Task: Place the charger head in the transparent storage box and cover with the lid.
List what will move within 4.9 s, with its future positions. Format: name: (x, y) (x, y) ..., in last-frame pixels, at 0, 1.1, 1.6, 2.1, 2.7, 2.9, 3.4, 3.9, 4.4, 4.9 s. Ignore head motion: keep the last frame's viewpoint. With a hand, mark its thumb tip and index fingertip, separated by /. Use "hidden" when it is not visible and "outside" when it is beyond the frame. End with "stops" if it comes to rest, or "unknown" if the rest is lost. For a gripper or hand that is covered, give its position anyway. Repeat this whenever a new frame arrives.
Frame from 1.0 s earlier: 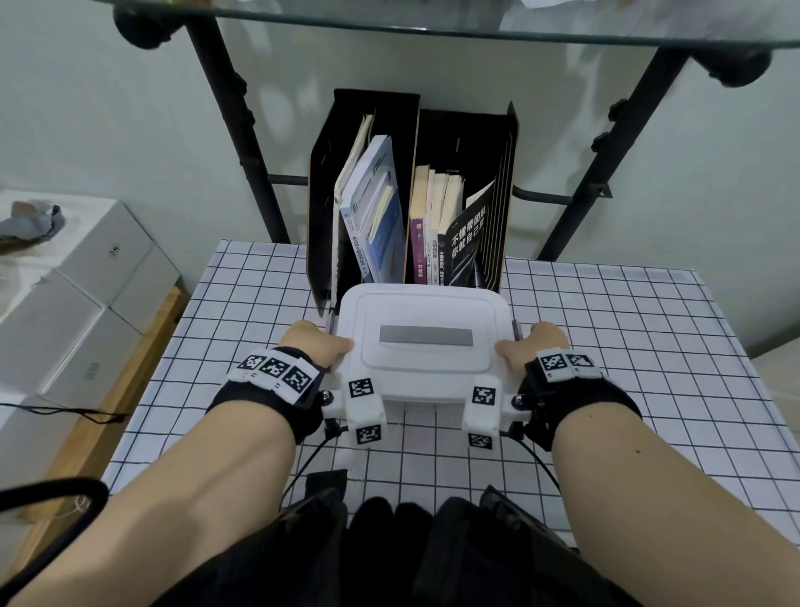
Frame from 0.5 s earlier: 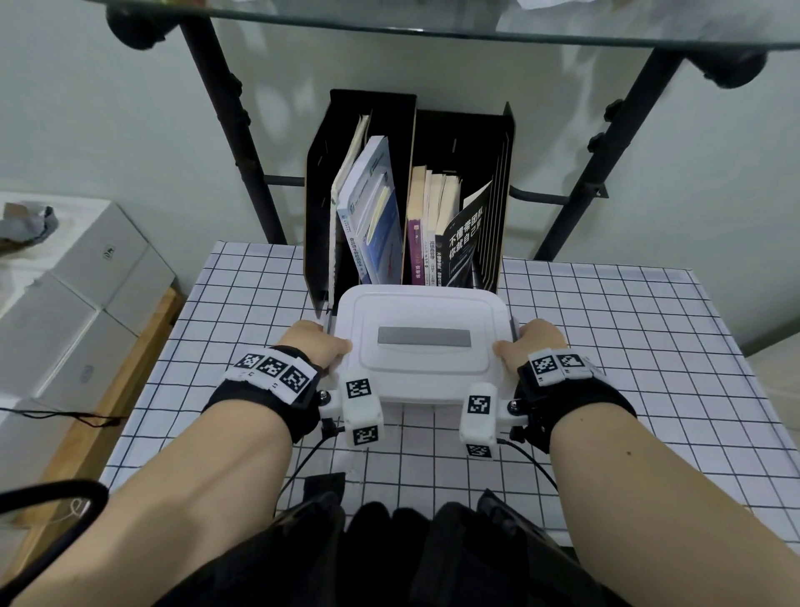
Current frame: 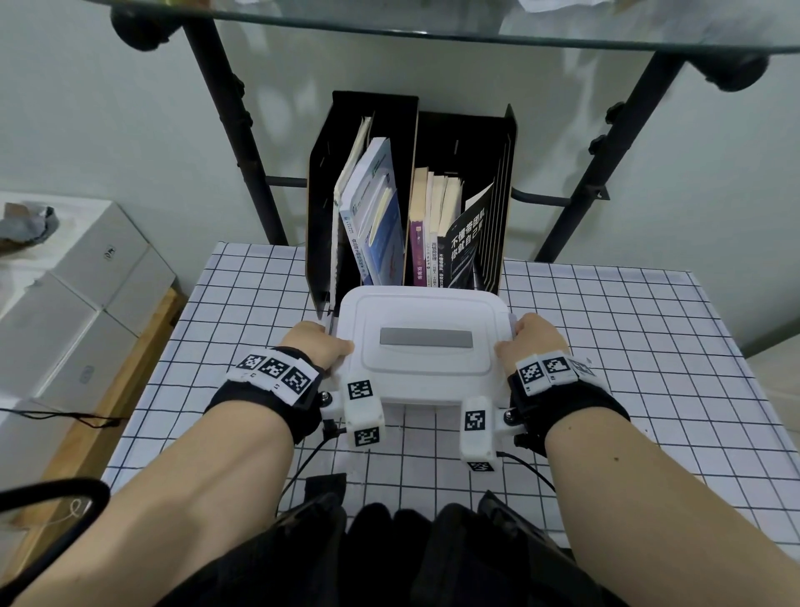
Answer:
left hand: (350, 347)/(336, 352) (351, 345)/(336, 348) (351, 346)/(336, 348) (348, 345)/(339, 333) (349, 344)/(340, 335) (352, 345)/(341, 338) (346, 345)/(337, 339) (345, 345)/(335, 335) (343, 344)/(334, 330) (340, 344)/(334, 323)

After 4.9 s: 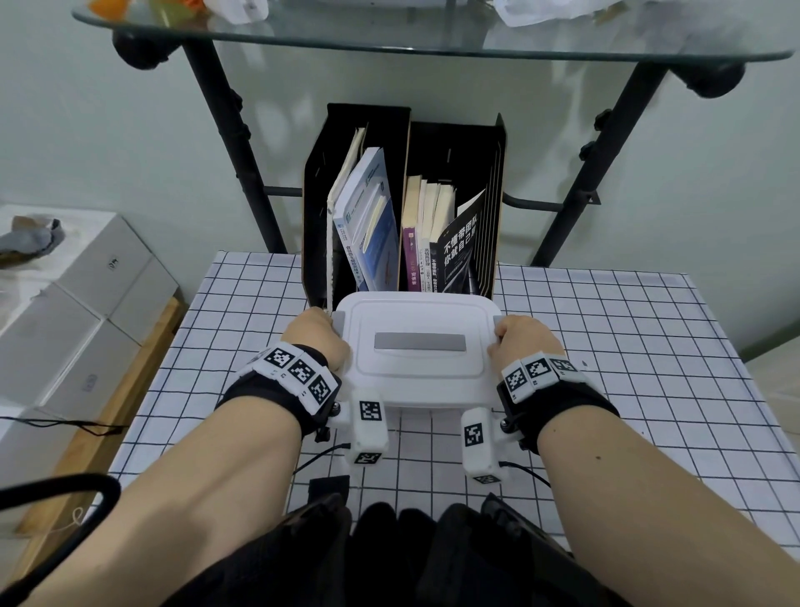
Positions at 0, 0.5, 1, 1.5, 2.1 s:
left hand: (335, 349)/(330, 329) (335, 349)/(328, 328) (334, 348)/(329, 326) (340, 348)/(330, 330) (329, 297)/(331, 286)
right hand: (505, 341)/(495, 341) (504, 341)/(493, 342) (508, 347)/(496, 348) (510, 347)/(495, 346) (516, 304)/(514, 299)

